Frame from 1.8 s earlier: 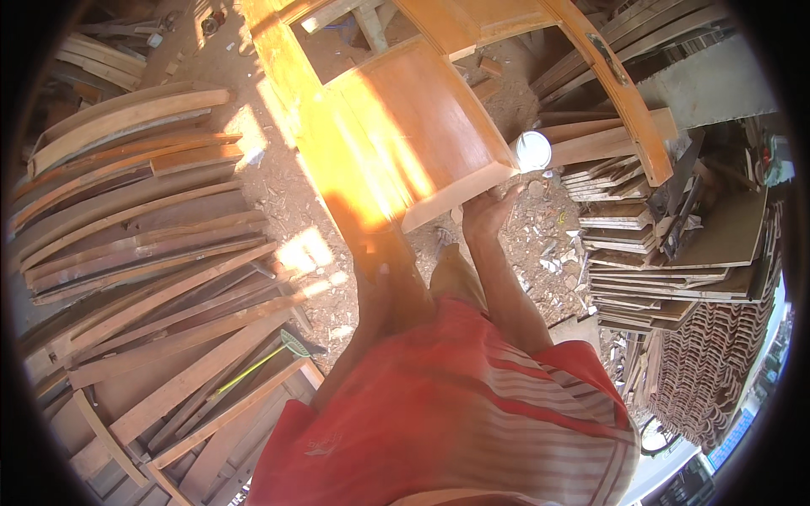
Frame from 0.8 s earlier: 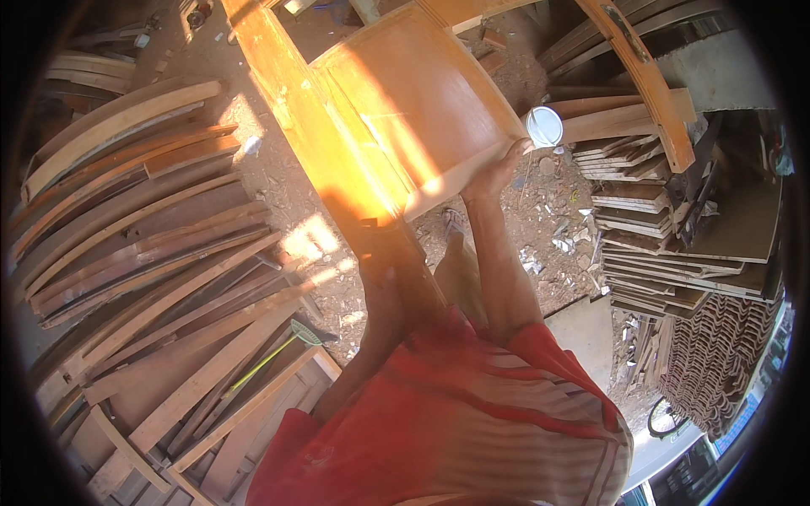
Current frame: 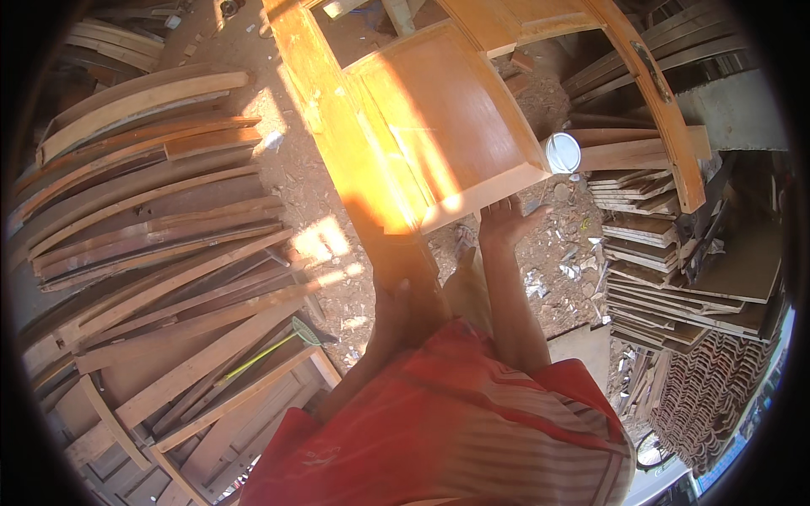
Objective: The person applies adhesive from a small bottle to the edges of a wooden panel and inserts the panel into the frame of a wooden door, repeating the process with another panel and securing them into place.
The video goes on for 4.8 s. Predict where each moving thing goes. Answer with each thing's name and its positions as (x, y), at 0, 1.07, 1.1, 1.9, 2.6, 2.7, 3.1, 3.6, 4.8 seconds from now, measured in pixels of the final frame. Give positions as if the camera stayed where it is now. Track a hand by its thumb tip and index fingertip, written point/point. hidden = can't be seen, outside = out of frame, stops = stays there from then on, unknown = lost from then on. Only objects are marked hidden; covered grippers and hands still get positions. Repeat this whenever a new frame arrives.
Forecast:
small orange wooden panel with bevelled edges: (443, 126) (432, 124) (434, 124) (435, 120) (436, 111) (440, 113) (431, 117) stops
left hand: (396, 279)/(392, 264) (395, 278)/(391, 265) (394, 279)/(390, 266) (395, 275)/(394, 273) (400, 269)/(385, 254) (399, 269)/(386, 256) (389, 280)/(384, 273) (386, 285)/(380, 283) (387, 279)/(380, 270)
right hand: (548, 195)/(509, 174) (541, 168)/(512, 146) (541, 174)/(508, 154) (528, 138)/(526, 149) (529, 130)/(522, 138) (529, 131)/(521, 138) (527, 147)/(520, 153) (527, 153)/(525, 162) (510, 124)/(516, 144)

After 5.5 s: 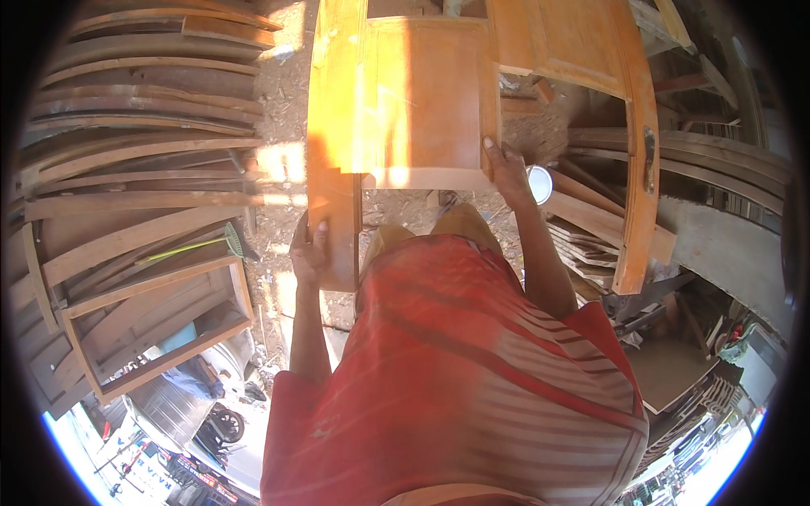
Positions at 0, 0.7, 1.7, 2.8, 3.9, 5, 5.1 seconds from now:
small orange wooden panel with bevelled edges: (428, 99) (427, 101) (436, 112) (434, 110) (434, 111) (445, 130) (442, 128)
left hand: (322, 223)/(310, 210) (419, 191)/(423, 193) (345, 239)/(354, 222) (342, 250)/(343, 236) (431, 185)/(454, 197) (439, 203)/(455, 212) (431, 204)/(458, 215)
right hand: (488, 138)/(488, 158) (493, 143)/(508, 153) outside/(403, 26) (402, 19)/(410, 43) (402, 19)/(409, 41) (403, 8)/(409, 36) (407, 16)/(411, 37)

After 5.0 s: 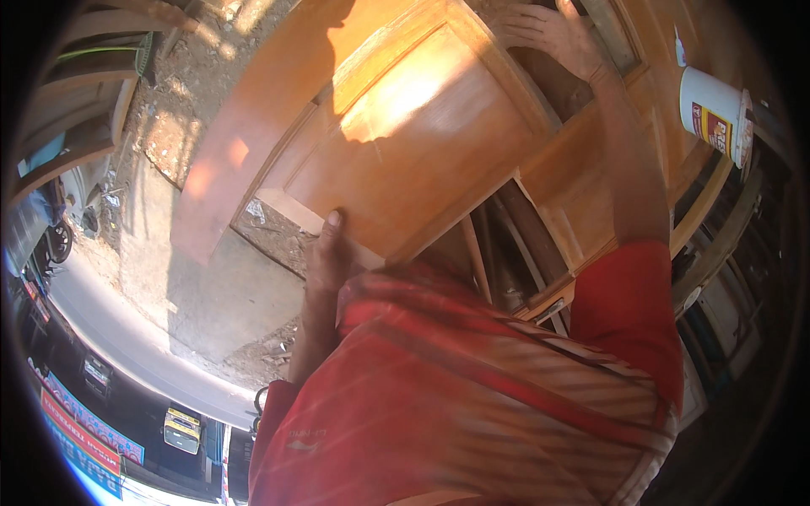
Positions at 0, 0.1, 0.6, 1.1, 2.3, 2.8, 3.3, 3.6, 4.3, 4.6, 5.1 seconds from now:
small orange wooden panel with bevelled edges: (405, 142) (405, 139) (404, 138) (395, 146) (332, 234) (243, 314) (167, 273) (119, 233) (99, 152) (113, 60) hidden
left hand: (337, 215)/(347, 226) (329, 213)/(346, 234) (336, 220)/(338, 232) (327, 220)/(340, 223) (296, 281)/(293, 263) (231, 344)/(218, 308) (151, 299)/(151, 274) (107, 271)/(116, 243) (57, 165)/(80, 141) (68, 70)/(94, 46) unknown
right hand: (518, 6)/(481, 24) (510, 15)/(482, 25) (529, 10)/(503, 16) (495, 13)/(462, 37) (385, 177)/(395, 159) (272, 330)/(279, 270) (182, 232)/(206, 210) (122, 172)/(147, 158) (133, 130)/(172, 108) (178, 43)/(203, 54) unknown

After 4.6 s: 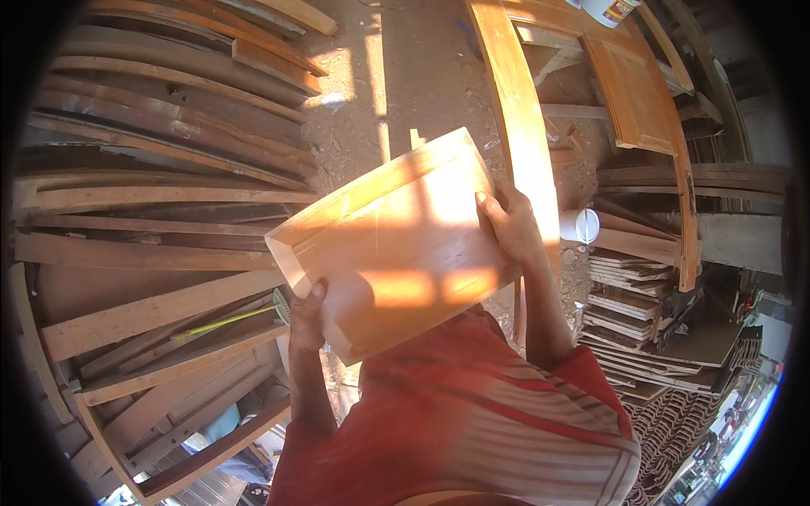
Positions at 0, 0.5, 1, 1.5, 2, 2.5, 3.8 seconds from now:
small orange wooden panel with bevelled edges: (399, 247) (328, 109) outside outside outside outside outside
left hand: (317, 286)/(321, 266) (261, 160)/(275, 157) outside outside outside outside outside
right hand: (482, 196)/(490, 200) (385, 57)/(402, 64) outside outside outside outside outside

